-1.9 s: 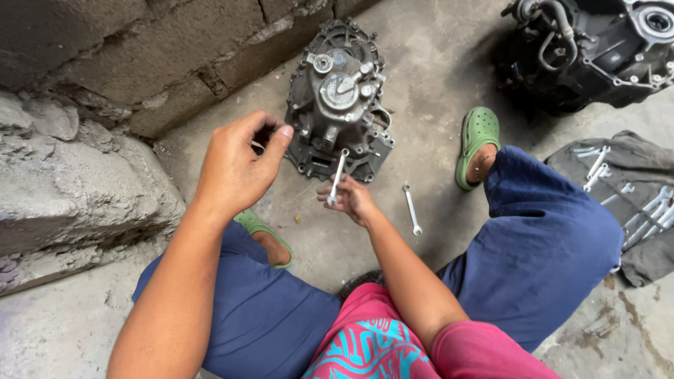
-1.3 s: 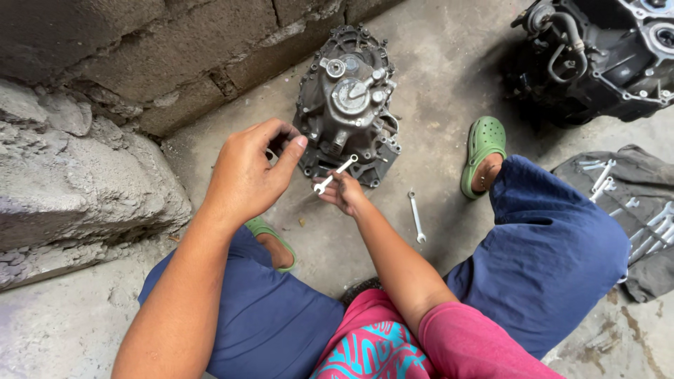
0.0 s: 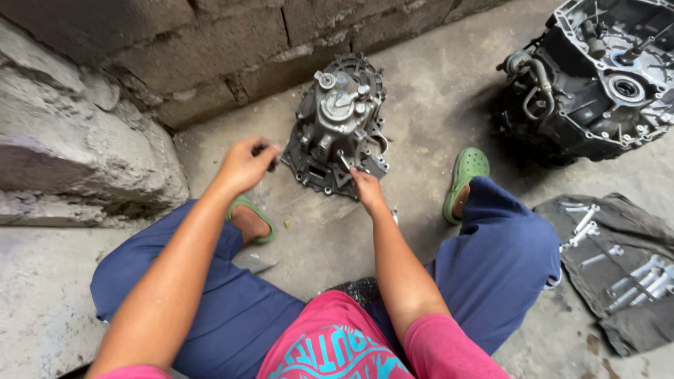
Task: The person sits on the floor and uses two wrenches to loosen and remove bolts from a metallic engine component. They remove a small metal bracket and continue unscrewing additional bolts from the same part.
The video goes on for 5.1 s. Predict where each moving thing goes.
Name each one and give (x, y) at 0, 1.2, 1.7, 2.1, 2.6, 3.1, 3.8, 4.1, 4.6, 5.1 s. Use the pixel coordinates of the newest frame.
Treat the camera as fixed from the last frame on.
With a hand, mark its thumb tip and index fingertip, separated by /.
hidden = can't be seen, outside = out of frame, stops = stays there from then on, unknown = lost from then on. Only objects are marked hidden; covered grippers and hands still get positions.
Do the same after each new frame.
silver combination wrench: (347, 164) (358, 180) (338, 180) (343, 183) (351, 172) (341, 176) (348, 166) (344, 170) (327, 168) (353, 159)
left hand: (279, 145)/(276, 151) (329, 189)/(321, 189) (335, 166)/(337, 171) (339, 171)/(345, 182) (339, 166)/(339, 176) (338, 171)/(342, 173) (333, 168)/(344, 171) (331, 167)/(344, 170) (319, 161)/(333, 161) (326, 164)/(345, 170)
right hand: (347, 161)/(348, 180) (355, 179)/(349, 183) (336, 181)/(332, 187) (341, 186)/(337, 191) (352, 174)/(358, 175) (343, 184)/(342, 190) (352, 159)/(351, 173) (341, 174)/(343, 184) (325, 161)/(309, 166) (357, 157)/(367, 163)

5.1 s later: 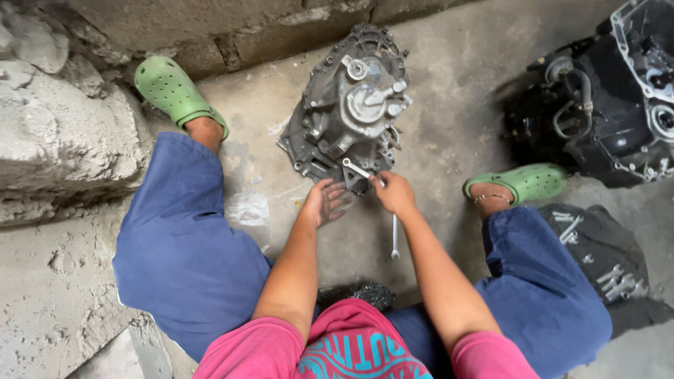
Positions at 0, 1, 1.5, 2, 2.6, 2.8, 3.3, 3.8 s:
silver combination wrench: (363, 173) (329, 172) (367, 173) (340, 187) (330, 182) (326, 180) (340, 187) (352, 191)
left hand: (334, 175)/(352, 180) (317, 167)/(348, 167) (327, 174)/(353, 179) (328, 170)/(351, 177) (309, 167)/(335, 179) (305, 167)/(335, 179) (303, 167)/(346, 181) (309, 164)/(349, 179)
right hand: (369, 173)/(376, 178) (319, 170)/(309, 165) (376, 178)/(379, 175) (335, 190)/(329, 192) (326, 179)/(314, 181) (323, 170)/(305, 175) (334, 171)/(324, 182) (349, 191)/(341, 193)

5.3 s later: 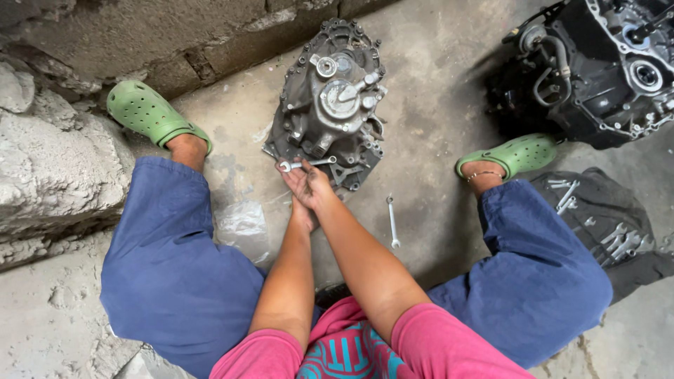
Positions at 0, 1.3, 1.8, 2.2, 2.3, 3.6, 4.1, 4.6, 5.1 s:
silver combination wrench: (309, 163) (323, 180) (316, 169) (309, 165) (310, 164) (356, 169) (339, 175) (351, 167) (342, 175)
left hand: (297, 166)/(325, 166) (315, 165)/(336, 164) (302, 169)/(294, 161) (302, 163)/(297, 151) (305, 164)/(320, 155) (331, 168)/(339, 169) (340, 169)/(341, 173) stops
right hand: (300, 156)/(290, 148) (317, 179)/(309, 179) (311, 162)/(302, 159) (309, 155)/(297, 152) (313, 153)/(296, 151) (356, 170)/(365, 172) (338, 171)/(332, 184) (355, 169)/(364, 172) (339, 175)/(340, 185)

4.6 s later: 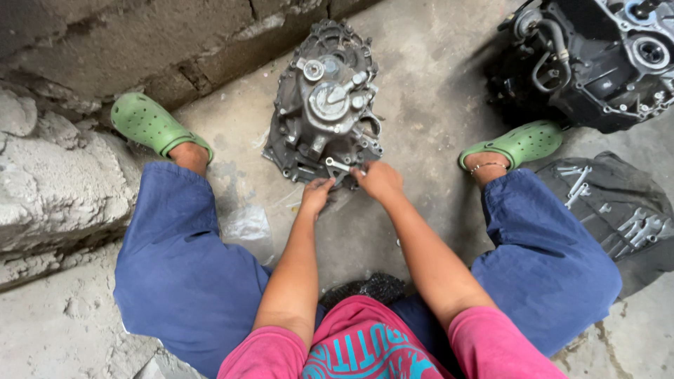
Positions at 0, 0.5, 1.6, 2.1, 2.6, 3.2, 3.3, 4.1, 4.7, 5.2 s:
silver combination wrench: (345, 168) (336, 177) (337, 183) (346, 179) (351, 169) (375, 167) (374, 167) (374, 154) (382, 147) (383, 143)
right hand: (348, 170)/(359, 173) (333, 177)/(336, 187) (331, 174)/(332, 193) (346, 177)/(357, 183) (352, 170)/(359, 174) (377, 170)/(381, 179) (375, 169)/(378, 178) (357, 148)/(368, 151) (358, 143)/(368, 148) (360, 141)/(366, 148)

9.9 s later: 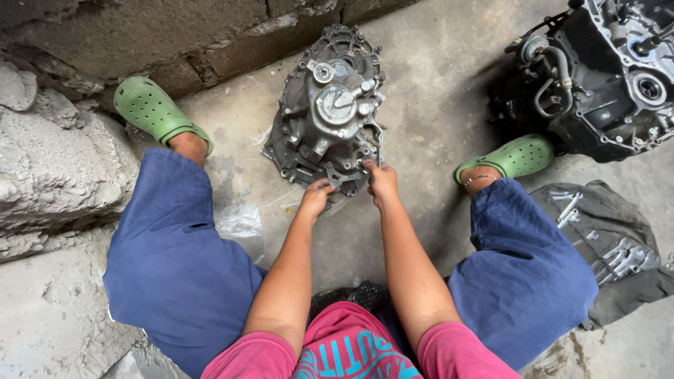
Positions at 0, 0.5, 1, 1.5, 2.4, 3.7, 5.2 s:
silver combination wrench: (379, 149) (384, 160) (374, 172) (369, 169) stops
left hand: (340, 178)/(342, 172) (339, 179)/(341, 174) (340, 176)/(339, 171) (334, 161)/(325, 160) (333, 157)/(323, 162) (337, 162)/(325, 161) (337, 163)/(325, 161)
right hand: (361, 154)/(361, 156) (365, 161)/(368, 169) (355, 166)/(362, 172) (352, 165)/(354, 165) stops

